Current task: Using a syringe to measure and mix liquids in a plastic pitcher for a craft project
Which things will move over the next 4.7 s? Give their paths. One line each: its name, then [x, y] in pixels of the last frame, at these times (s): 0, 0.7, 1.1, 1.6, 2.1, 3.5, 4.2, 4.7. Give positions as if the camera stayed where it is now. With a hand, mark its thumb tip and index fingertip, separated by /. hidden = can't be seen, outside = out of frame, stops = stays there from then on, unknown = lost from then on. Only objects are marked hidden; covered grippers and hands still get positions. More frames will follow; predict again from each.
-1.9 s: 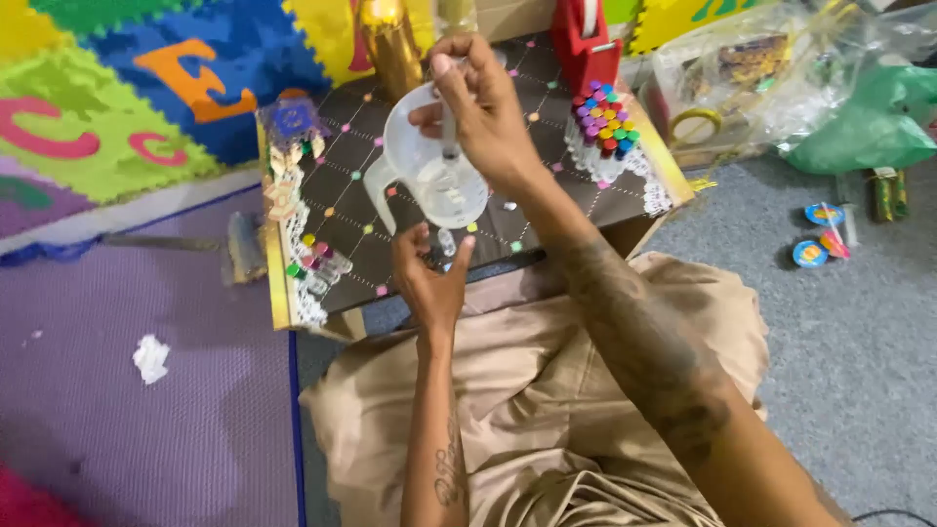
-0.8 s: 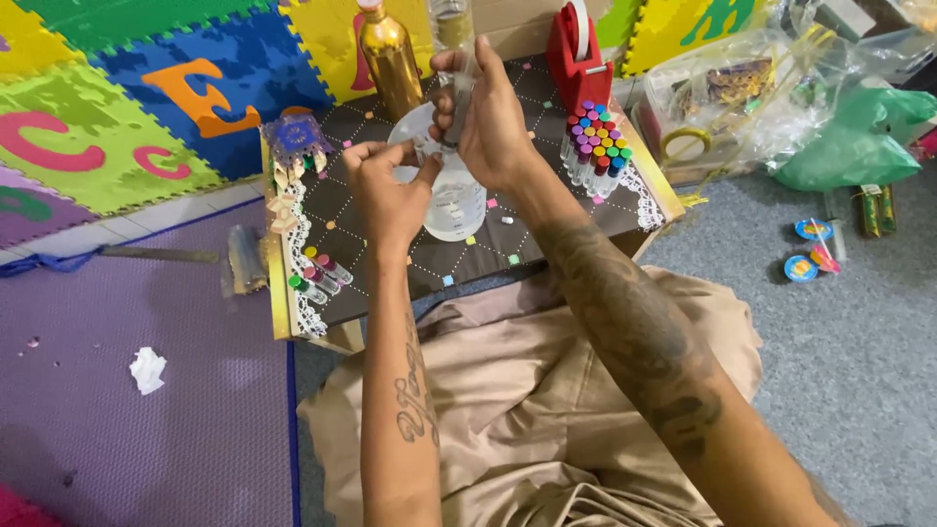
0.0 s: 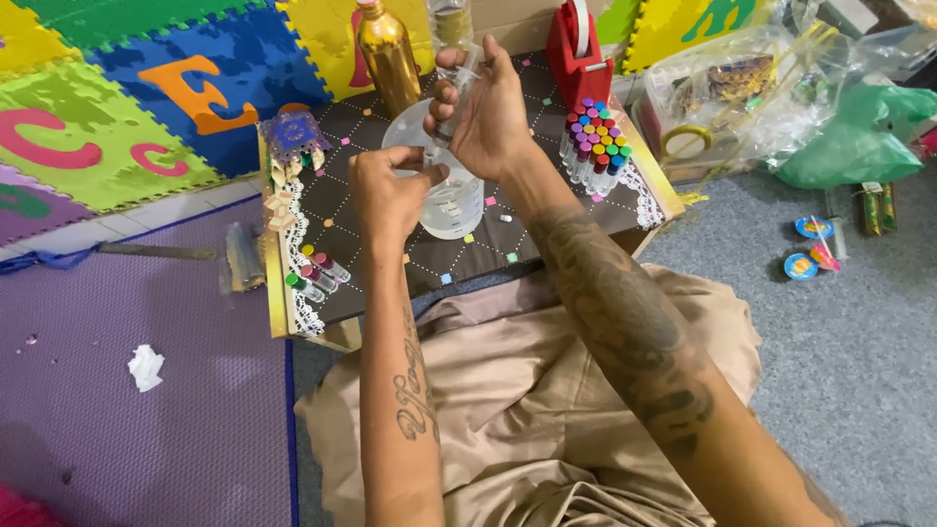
right hand: [488, 38]/[443, 63] [488, 47]/[448, 71] [505, 36]/[464, 54] [503, 44]/[463, 61] [491, 44]/[454, 69] stops

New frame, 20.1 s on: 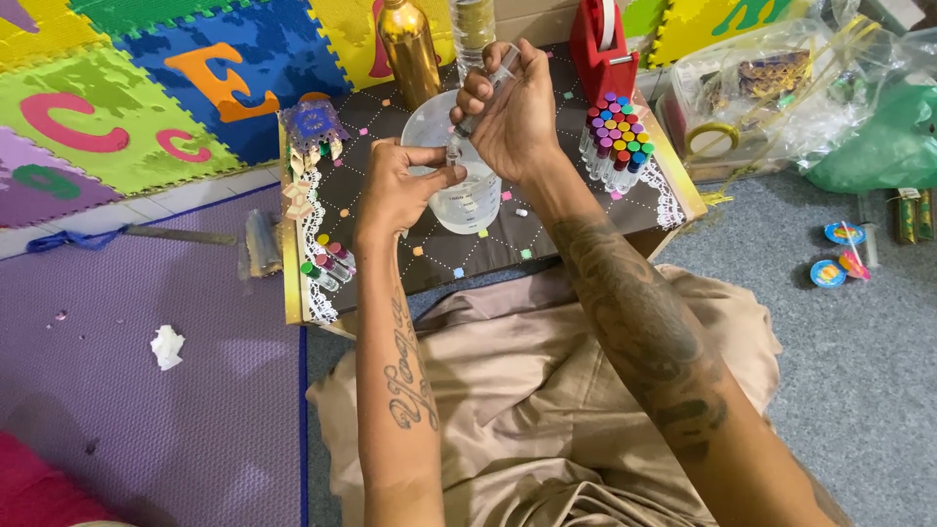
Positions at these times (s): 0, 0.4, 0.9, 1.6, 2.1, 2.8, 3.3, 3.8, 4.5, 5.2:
clear plastic syringe: [489, 88] [489, 89] [488, 90] [489, 88] [487, 107] [473, 154] [481, 161] [478, 162] [465, 126] [460, 151]
small clear uncapped vial: [452, 154] [452, 155] [452, 155] [451, 151] [446, 153] [394, 167] [412, 251] [428, 257] stops
left hand: [468, 173]/[457, 152] [466, 173]/[455, 151] [468, 173]/[455, 154] [464, 167]/[457, 152] [461, 161]/[464, 145] [410, 176]/[400, 168] [430, 257]/[413, 251] [438, 268]/[424, 259] [418, 188]/[400, 184] [450, 169]/[459, 160]
right hand: [516, 40]/[494, 71] [514, 42]/[494, 72] [513, 45]/[494, 71] [537, 29]/[492, 63] [475, 105]/[481, 99] [463, 169]/[475, 146] [466, 175]/[470, 161] [467, 174]/[471, 164] [443, 140]/[455, 110] [462, 156]/[455, 149]

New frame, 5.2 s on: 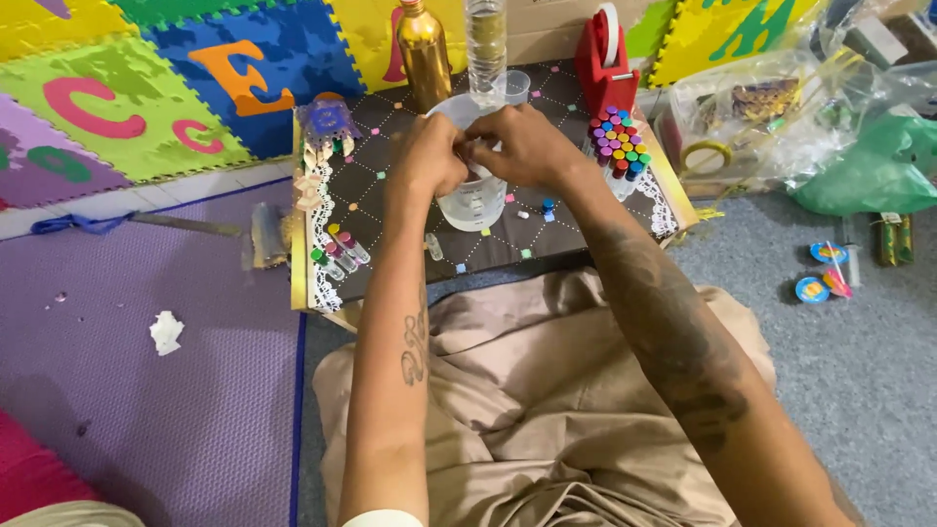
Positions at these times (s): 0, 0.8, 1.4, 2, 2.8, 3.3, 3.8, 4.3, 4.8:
clear plastic syringe: [468, 149] hidden hidden hidden [464, 157] [476, 137] [475, 107] [482, 124] [507, 96]
small clear uncapped vial: [433, 247] [433, 247] [433, 247] [433, 247] [433, 247] [433, 247] [435, 247] [395, 161] [459, 145]
left hand: [458, 167]/[467, 159] [449, 169]/[465, 175] [447, 170]/[464, 173] [450, 172]/[463, 177] [441, 147]/[467, 116] [398, 172]/[383, 161] [444, 251]/[433, 246] [413, 171]/[397, 156] [470, 154]/[462, 154]
right hand: [471, 153]/[464, 147] [482, 161]/[483, 161] [485, 162]/[485, 162] [483, 160]/[484, 158] [460, 152]/[473, 145] [484, 83]/[486, 88] [471, 89]/[461, 97] [480, 89]/[467, 102] [553, 49]/[500, 67]

